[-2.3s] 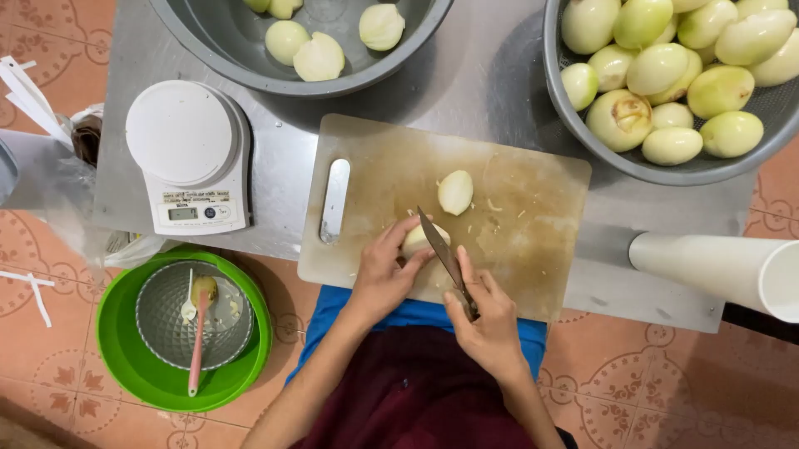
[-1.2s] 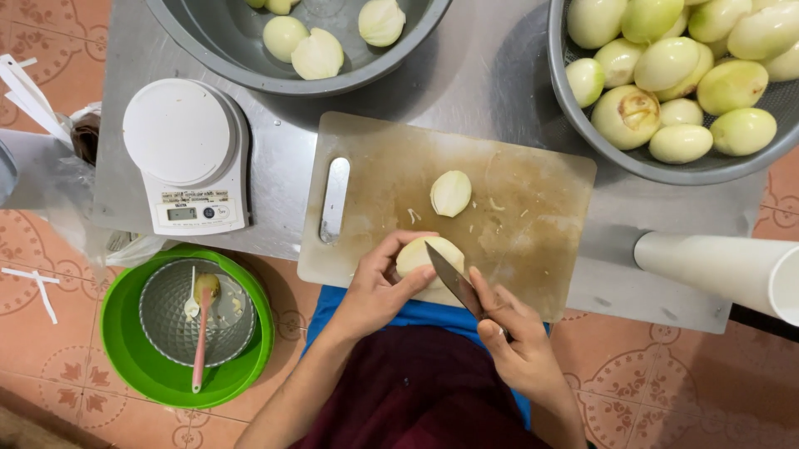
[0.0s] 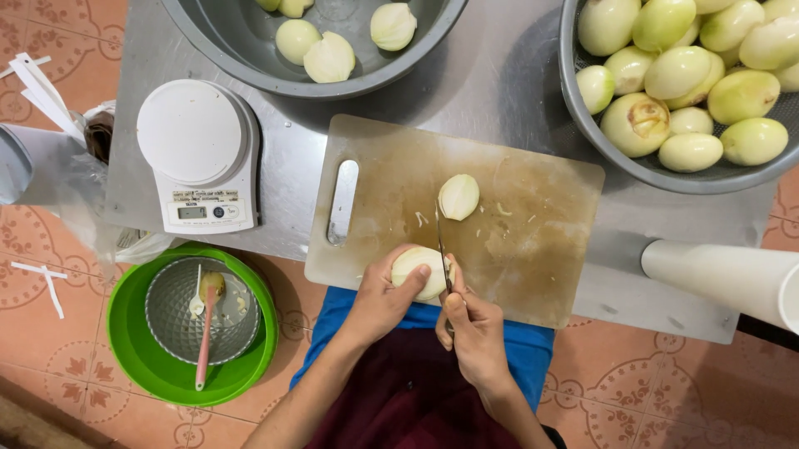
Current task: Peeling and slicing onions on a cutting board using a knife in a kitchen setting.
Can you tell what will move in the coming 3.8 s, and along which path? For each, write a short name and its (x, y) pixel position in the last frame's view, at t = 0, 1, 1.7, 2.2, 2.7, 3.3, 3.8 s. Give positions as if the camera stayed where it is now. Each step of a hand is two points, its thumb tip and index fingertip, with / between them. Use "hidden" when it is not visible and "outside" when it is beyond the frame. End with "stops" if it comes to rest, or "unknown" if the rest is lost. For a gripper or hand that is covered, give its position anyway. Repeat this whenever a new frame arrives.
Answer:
kitchen knife: (446, 272) (508, 267) (483, 270) (484, 281) (488, 280) (487, 300) (479, 294)
peeled onion half: (419, 272) (361, 48) stops
peeled onion half: (458, 197) (460, 193) (467, 251) (472, 256) (475, 267) (453, 269) (450, 270)
left hand: (428, 265)/(433, 263) (472, 200)/(441, 157) (473, 258)/(471, 221) (477, 268)/(478, 234) (453, 271)/(476, 250) (461, 272)/(462, 232) (460, 266)/(469, 249)
right hand: (450, 296)/(433, 323) (513, 269)/(498, 294) (488, 308)/(501, 264) (492, 322)/(505, 271) (490, 314)/(500, 268) (506, 330)/(496, 278) (493, 326)/(488, 278)

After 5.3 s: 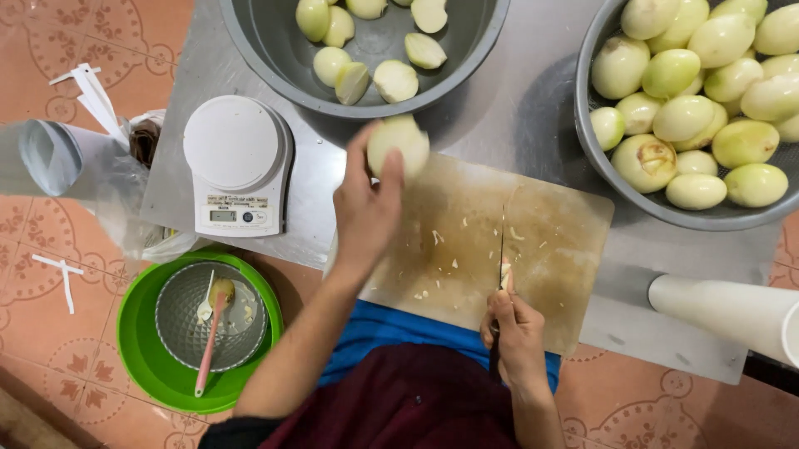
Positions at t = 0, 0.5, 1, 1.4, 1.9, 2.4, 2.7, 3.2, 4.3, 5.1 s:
kitchen knife: (499, 284) (413, 294) (106, 382) (93, 357) (477, 324) (552, 324) (547, 319) (572, 347) (494, 298) (484, 275)
peeled onion half: (397, 147) (390, 17) stops
green plastic basin: (200, 332) (200, 332) (200, 332) (200, 332) (214, 324) (261, 313) (268, 311) stops
textured grey bowl: (212, 317) (212, 317) (212, 317) (212, 317) (224, 312) (271, 308) stops
pink-handled spatula: (211, 335) (211, 335) (211, 335) (211, 335) (230, 333) (292, 309) hidden hidden (291, 303) (291, 303)
white plastic spoon: (206, 304) (206, 304) (206, 304) (206, 304) (216, 304) (260, 298) hidden hidden (287, 325) (287, 325)
peeled onion: (683, 118) (683, 118) (683, 118) (683, 118) (683, 118) (683, 118) (683, 118) (695, 116) (476, 259) (475, 250)
left hand: (392, 153)/(380, 129) (374, 293)/(380, 302) (326, 357)/(323, 354) (270, 330)/(245, 329) (307, 322)/(288, 313) (338, 295)/(336, 298) (556, 256)/(538, 251) (684, 147)/(723, 100) (477, 281)/(471, 253) (473, 263)/(466, 247)
right hand: (499, 293)/(491, 322) (417, 304)/(435, 343) (110, 392)/(121, 348) (106, 372)/(115, 327) (464, 316)/(456, 281) (554, 329)/(542, 299) (535, 323)/(530, 310) (563, 362)/(569, 334) (496, 348)/(502, 335) (475, 322)/(500, 325)

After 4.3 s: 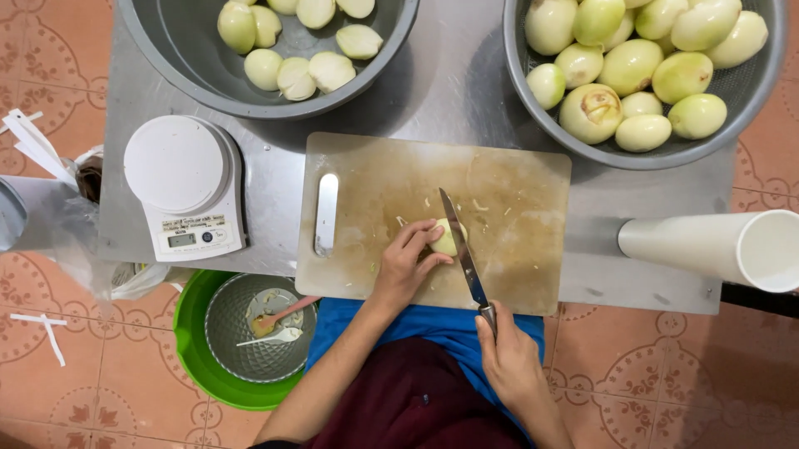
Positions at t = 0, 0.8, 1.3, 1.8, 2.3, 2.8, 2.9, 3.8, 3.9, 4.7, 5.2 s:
kitchen knife: (472, 272) (460, 251) (448, 232) (439, 213) (529, 251) (561, 265) (565, 270) (549, 271) (504, 262) (432, 270) (431, 266)
peeled onion: (447, 237) (444, 227) (441, 220) (435, 223) (431, 255) (433, 212) (434, 212) stops
peeled onion: (697, 116) (697, 116) (697, 116) (697, 116) (697, 116) (697, 116) (697, 116) (476, 191) (409, 232) (400, 236) (401, 233)
left hand: (451, 258)/(439, 231) (443, 241)/(434, 227) (436, 231)/(428, 214) (440, 228)/(435, 199) (433, 267)/(414, 263) (463, 215)/(449, 196) (506, 178)/(502, 176) (471, 208)/(465, 165) (408, 239)/(395, 221) (406, 255)/(383, 226) (408, 249)/(389, 231)
right hand: (480, 320)/(486, 306) (459, 299)/(483, 297) (444, 276)/(464, 275) (440, 257)/(458, 258) (530, 287)/(518, 271) (553, 292)/(543, 290) (556, 292)/(560, 310) (539, 311)/(528, 296) (509, 306)/(502, 279) (441, 317)/(459, 317) (440, 314)/(461, 317)

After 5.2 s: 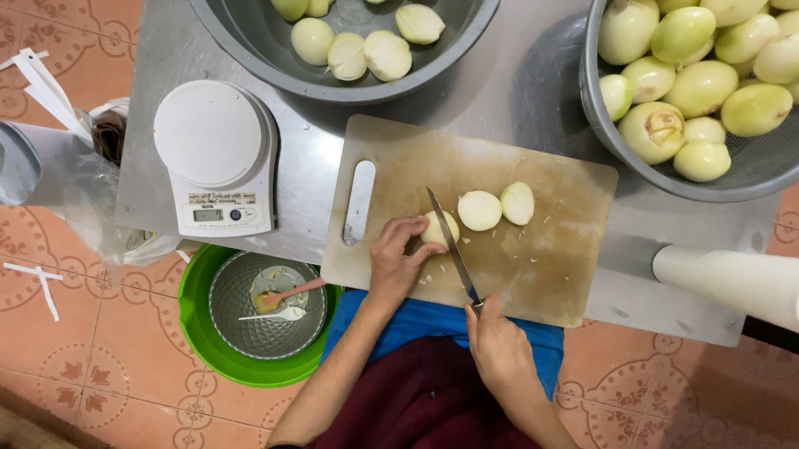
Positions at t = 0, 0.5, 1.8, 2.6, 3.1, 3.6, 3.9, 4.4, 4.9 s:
kitchen knife: (459, 264) (448, 250) (647, 315) (515, 275) (460, 266) (460, 266) (457, 261) (446, 246) (436, 225)
peeled onion: (438, 229) (438, 227) (478, 212) stops
peeled onion: (702, 161) (702, 161) (710, 162) (425, 232) (434, 228) (436, 228) (436, 227) (434, 223) (440, 221)
left hand: (445, 247)/(427, 227) (441, 245)/(426, 227) (711, 177)/(728, 141) (431, 246)/(429, 218) (438, 249)/(426, 230) (434, 242)/(428, 229) (432, 241)/(427, 230) (431, 235)/(421, 227) (436, 230)/(428, 224)
right hand: (465, 314)/(485, 319) (452, 297)/(474, 298) (617, 346)/(604, 337) (517, 328)/(513, 320) (466, 317)/(477, 307) (466, 317)/(489, 319) (463, 312)/(484, 314) (454, 297)/(477, 288) (446, 267)/(468, 267)

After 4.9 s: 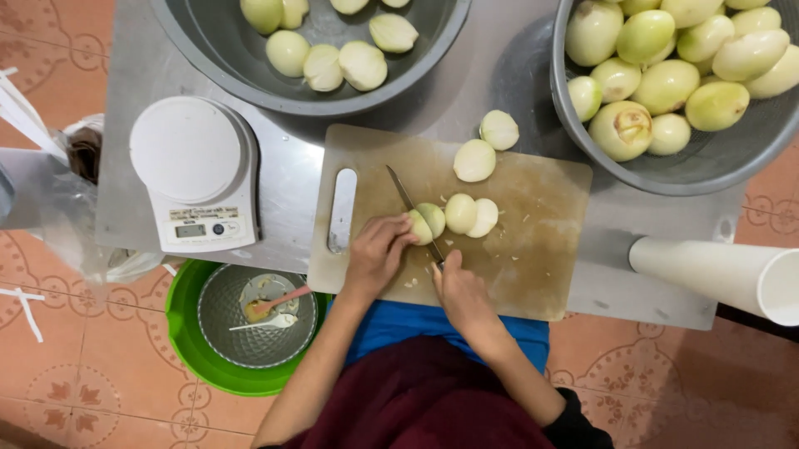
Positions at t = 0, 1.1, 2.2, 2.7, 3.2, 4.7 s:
kitchen knife: (419, 227) (614, 329) (444, 275) (456, 270) (444, 278) (441, 299)
peeled onion: (422, 224) (424, 207) (424, 207) (434, 178) stops
peeled onion half: (432, 218) (432, 218) (432, 218) (442, 203) stops
large onion with brown spot: (621, 130) (631, 132) (391, 247) (400, 245) (400, 247) hidden
left hand: (417, 234)/(409, 229) (638, 151)/(634, 113) (413, 274)/(374, 242) (415, 279)/(386, 226) (412, 279)/(374, 255) (470, 233)/(478, 183)
right hand: (431, 268)/(453, 267) (584, 357)/(576, 354) (460, 319)/(462, 311) (469, 316)/(472, 312) (460, 329)/(463, 319) (442, 323)/(469, 328)

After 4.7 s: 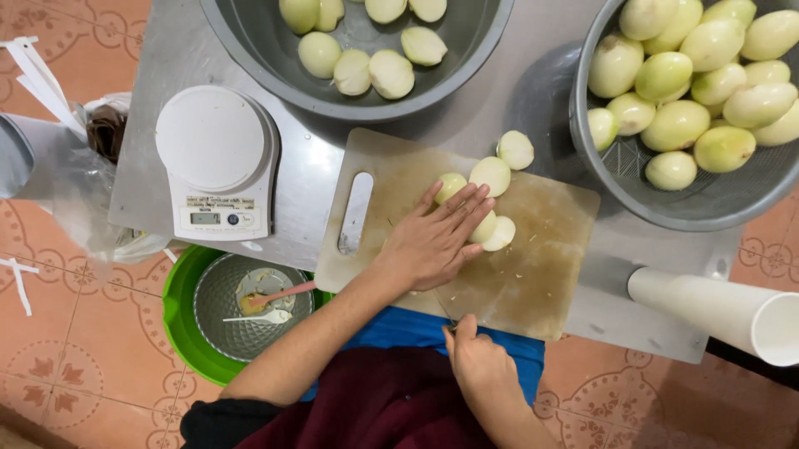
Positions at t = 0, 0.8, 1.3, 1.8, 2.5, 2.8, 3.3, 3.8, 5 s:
kitchen knife: (446, 309) (440, 287) (433, 279) (427, 266) (427, 261) (552, 303) (584, 320) (601, 331) (608, 341)
large onion with brown spot: hidden (414, 254) (414, 254) (414, 254) (378, 285) (418, 290) (479, 276) stops
peeled onion: (670, 171) (670, 171) (670, 171) (670, 171) (670, 171) (670, 171) (670, 171) (670, 171) (656, 179)
left hand: (481, 248)/(493, 200) (472, 212)/(480, 180) (465, 203)/(472, 168) (456, 191)/(459, 158) (408, 305)/(375, 256) (426, 307)/(417, 263) (476, 317)/(492, 243) (645, 168)/(698, 158) (657, 207)/(665, 160)
right hand: (443, 333)/(469, 340) (443, 315)/(466, 317) (443, 318)/(463, 324) (431, 298)/(454, 294) (441, 300)/(461, 300) (544, 346)/(545, 351) (575, 357)/(557, 353) (580, 366)/(567, 376) (586, 374)/(572, 378)

